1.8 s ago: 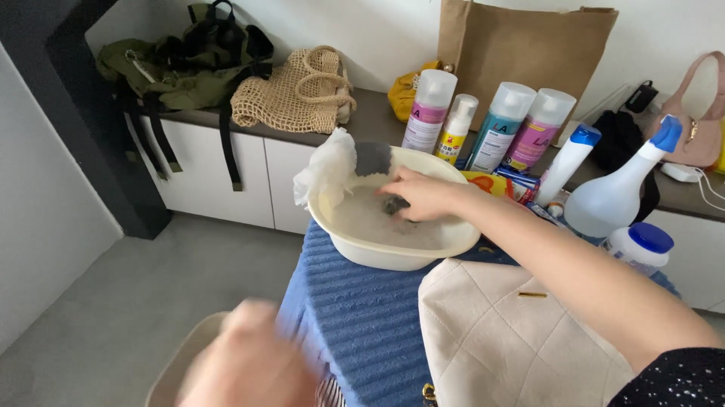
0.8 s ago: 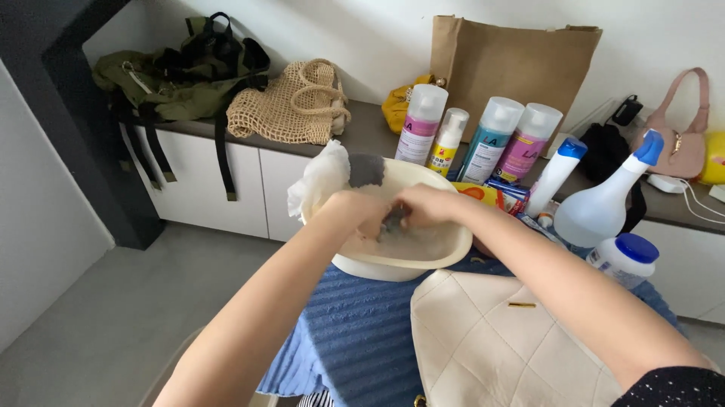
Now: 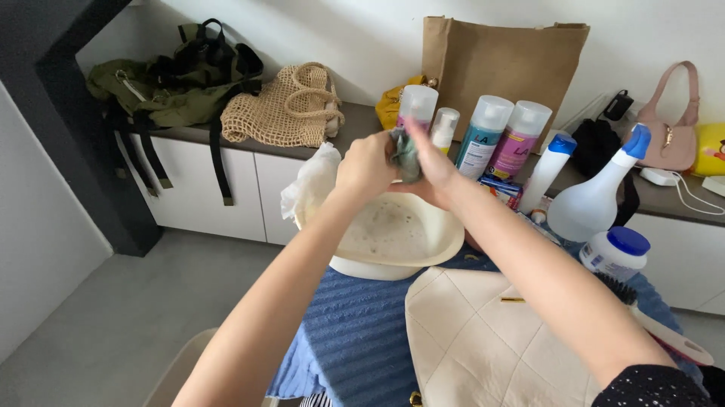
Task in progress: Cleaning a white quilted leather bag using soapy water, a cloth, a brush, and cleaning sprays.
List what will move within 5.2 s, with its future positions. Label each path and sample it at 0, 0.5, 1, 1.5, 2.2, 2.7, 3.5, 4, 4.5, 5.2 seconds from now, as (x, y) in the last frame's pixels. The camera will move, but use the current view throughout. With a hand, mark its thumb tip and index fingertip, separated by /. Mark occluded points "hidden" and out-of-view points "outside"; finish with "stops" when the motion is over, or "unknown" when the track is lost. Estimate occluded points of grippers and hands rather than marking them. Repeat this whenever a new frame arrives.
gray and green cleaning cloth: (406, 156) (386, 179) (378, 182) (382, 184) (387, 180) (388, 182) (393, 179) (386, 187) stops
left hand: (399, 171)/(393, 157) (390, 191)/(381, 196) (385, 198)/(375, 193) (388, 199)/(375, 188) (377, 200)/(374, 190) (378, 200)/(375, 191) (381, 201)/(379, 197) (377, 200)/(374, 199) (377, 221)/(382, 200) (388, 209)/(382, 198)
right hand: (404, 120)/(380, 143) (375, 170)/(376, 192) (367, 176)/(385, 194) (381, 166)/(377, 189) (385, 146)/(375, 157) (380, 147)/(371, 148) (390, 156)/(380, 157) (388, 161)/(377, 165) (397, 160)/(385, 162) (397, 163)/(385, 165)

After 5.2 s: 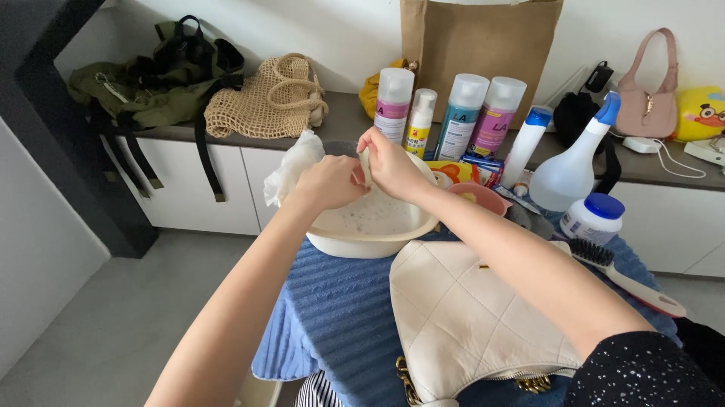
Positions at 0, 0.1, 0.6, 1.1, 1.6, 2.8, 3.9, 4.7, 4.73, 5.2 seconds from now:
gray and green cleaning cloth: (368, 170) (368, 170) (370, 172) (427, 166) (509, 179) (532, 209) (563, 239) (551, 273) (550, 273) (574, 291)
left hand: (366, 190)/(361, 180) (365, 190)/(361, 181) (370, 192)/(366, 185) (404, 164)/(402, 159) (519, 150)/(498, 160) (535, 213)/(530, 200) (535, 219)/(508, 226) (510, 255)/(504, 247) (510, 256)/(504, 248) (510, 254)/(493, 252)
right hand: (371, 145)/(360, 148) (371, 144)/(360, 148) (363, 152)/(359, 153) (420, 166)/(417, 144) (493, 182)/(516, 154) (562, 179)/(556, 183) (581, 217)/(564, 209) (548, 322)/(524, 283) (549, 325)/(521, 283) (570, 340)/(555, 304)

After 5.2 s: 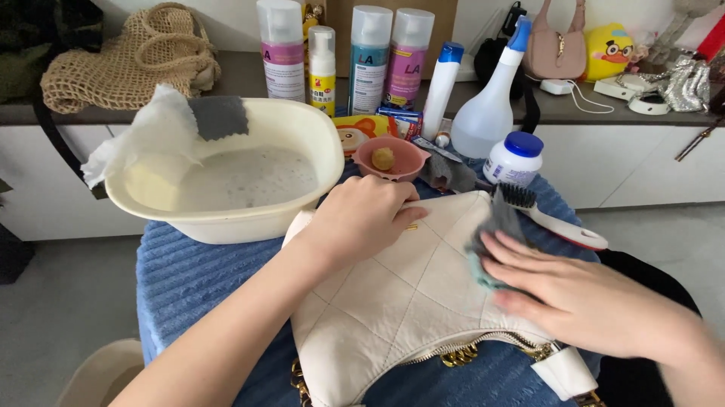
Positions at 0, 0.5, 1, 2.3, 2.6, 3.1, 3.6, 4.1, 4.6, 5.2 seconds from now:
gray and green cleaning cloth: (496, 243) (453, 300) (423, 283) (451, 193) (436, 226) (435, 227) (422, 230) (411, 231) (429, 224) (347, 247)
white quilted leather bag: (412, 283) (412, 287) (411, 291) (414, 289) (418, 292) (417, 294) (413, 294) stops
left hand: (421, 210)/(404, 210) (421, 213)/(404, 213) (419, 214)/(408, 216) (408, 222)/(391, 226) (408, 233)/(391, 218) (410, 244)/(388, 216) (430, 247)/(412, 187) (410, 234)/(396, 207) (393, 224)/(409, 208) (281, 264)/(310, 256)
right hand: (495, 302)/(478, 261) (481, 327)/(429, 330) (442, 346)/(398, 316) (445, 251)/(432, 178) (439, 235)/(417, 212) (423, 248)/(426, 213) (416, 246)/(423, 231) (391, 253)/(414, 234) (426, 250)/(414, 206) (423, 250)/(412, 228)

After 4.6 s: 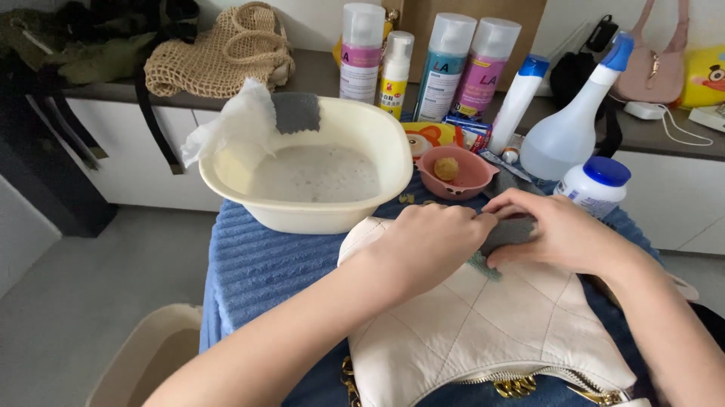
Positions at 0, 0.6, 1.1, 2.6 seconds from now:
gray and green cleaning cloth: (498, 240) (413, 250) (437, 255) (477, 243)
left hand: (460, 234)/(479, 221) (346, 257)/(376, 254) (426, 260)/(415, 252) (514, 280)/(476, 250)
right hand: (491, 266)/(483, 219) (488, 266)/(477, 241) (490, 267)/(475, 241) (501, 272)/(483, 242)

